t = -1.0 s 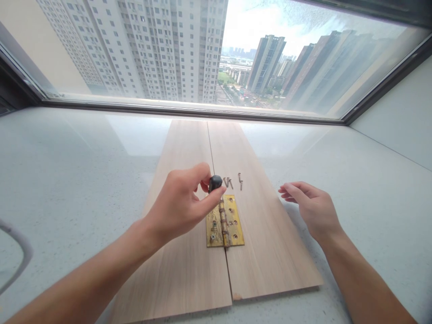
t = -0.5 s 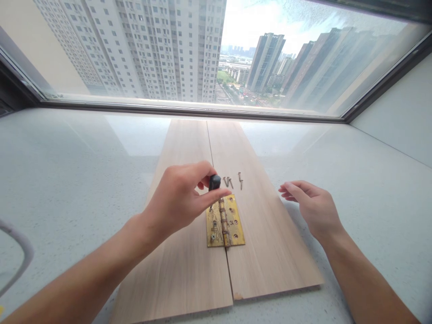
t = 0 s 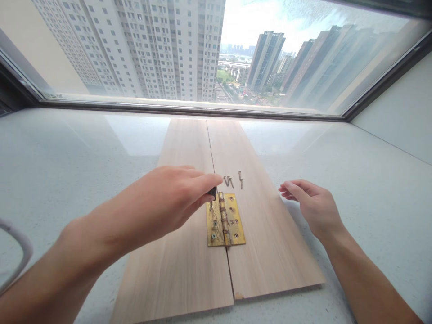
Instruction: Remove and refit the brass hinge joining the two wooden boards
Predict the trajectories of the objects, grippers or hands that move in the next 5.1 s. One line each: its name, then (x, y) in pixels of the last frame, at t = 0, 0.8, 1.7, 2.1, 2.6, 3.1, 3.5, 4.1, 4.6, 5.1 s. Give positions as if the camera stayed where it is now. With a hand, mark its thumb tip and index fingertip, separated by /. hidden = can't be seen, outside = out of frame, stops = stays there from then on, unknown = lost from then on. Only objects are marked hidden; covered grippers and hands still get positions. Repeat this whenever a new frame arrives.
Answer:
black-handled screwdriver: (213, 193) (209, 178) (214, 183) (220, 188) (218, 182) (216, 181) (214, 190) (216, 189) (216, 181) (212, 188)
left hand: (210, 194)/(221, 190) (222, 179)/(198, 193) (225, 188)/(218, 196) (219, 196)/(232, 196) (221, 189)/(210, 193) (217, 184)/(207, 193) (216, 202)/(217, 206) (226, 192)/(221, 195) (227, 193)/(203, 195) (222, 199)/(218, 201)

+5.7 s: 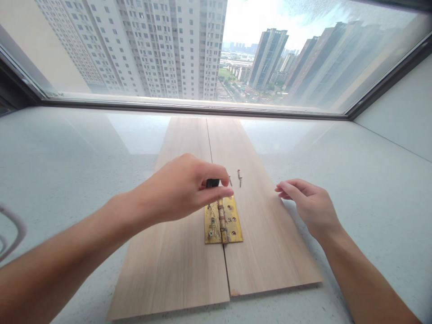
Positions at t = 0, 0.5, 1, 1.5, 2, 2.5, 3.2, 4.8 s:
black-handled screwdriver: (212, 184) (208, 178) (206, 179) (201, 180) (176, 168) (188, 173) (198, 191) (208, 228)
metal screw: (209, 206) (209, 206) (209, 206) (209, 205) (208, 205) (219, 190) (231, 173) (231, 173)
metal screw: (240, 183) (240, 183) (240, 183) (240, 183) (240, 183) (240, 183) (240, 183) (263, 191)
left hand: (226, 191)/(225, 190) (222, 185)/(219, 184) (222, 186)/(216, 187) (224, 182)/(183, 194) (185, 159)/(160, 186) (196, 165)/(193, 171) (207, 193)/(200, 198) (197, 243)/(209, 242)
right hand: (281, 183)/(278, 189) (281, 182)/(278, 189) (280, 183)/(278, 190) (252, 199)/(253, 202) (211, 198)/(213, 205) (238, 171)/(239, 172) (266, 182)/(264, 188) (265, 184)/(263, 191)

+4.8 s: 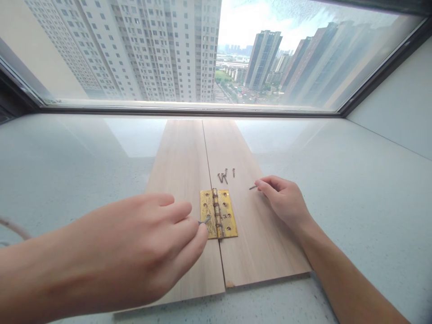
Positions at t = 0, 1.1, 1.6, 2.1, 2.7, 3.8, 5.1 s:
left hand: (191, 236)/(203, 236) (190, 232)/(191, 246) unknown

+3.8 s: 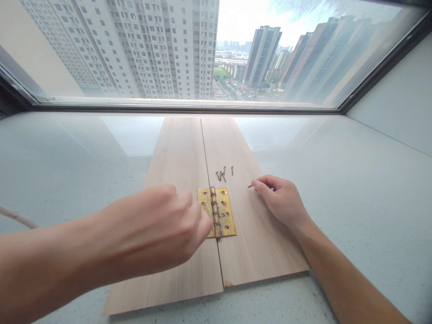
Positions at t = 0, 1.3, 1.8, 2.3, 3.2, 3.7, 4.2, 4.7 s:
left hand: (184, 218)/(180, 233) (197, 221)/(194, 235) (191, 224)/(186, 249) (195, 224)/(198, 236) (200, 215)/(197, 221) (188, 210)/(183, 225) unknown

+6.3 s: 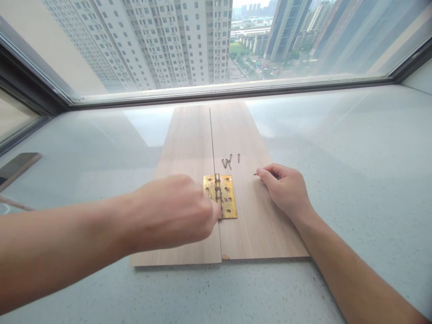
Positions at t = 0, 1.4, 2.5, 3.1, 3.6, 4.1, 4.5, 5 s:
black-handled screwdriver: hidden (201, 200) hidden hidden (203, 191) (205, 195) stops
left hand: (197, 203)/(189, 217) (202, 195)/(183, 211) (209, 200)/(185, 211) (190, 189)/(186, 204) (207, 195)/(190, 209) (190, 200)/(187, 215) (201, 200)/(200, 200) (184, 194)/(180, 210)

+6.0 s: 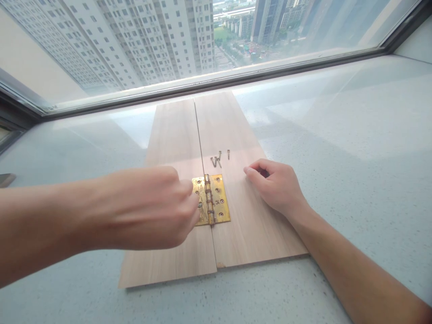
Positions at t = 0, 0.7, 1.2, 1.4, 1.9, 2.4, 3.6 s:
left hand: (173, 204)/(168, 217) (191, 205)/(179, 211) (183, 199)/(172, 213) (178, 201)/(167, 214) (189, 202)/(175, 209) (175, 198)/(164, 211) (186, 213)/(169, 221)

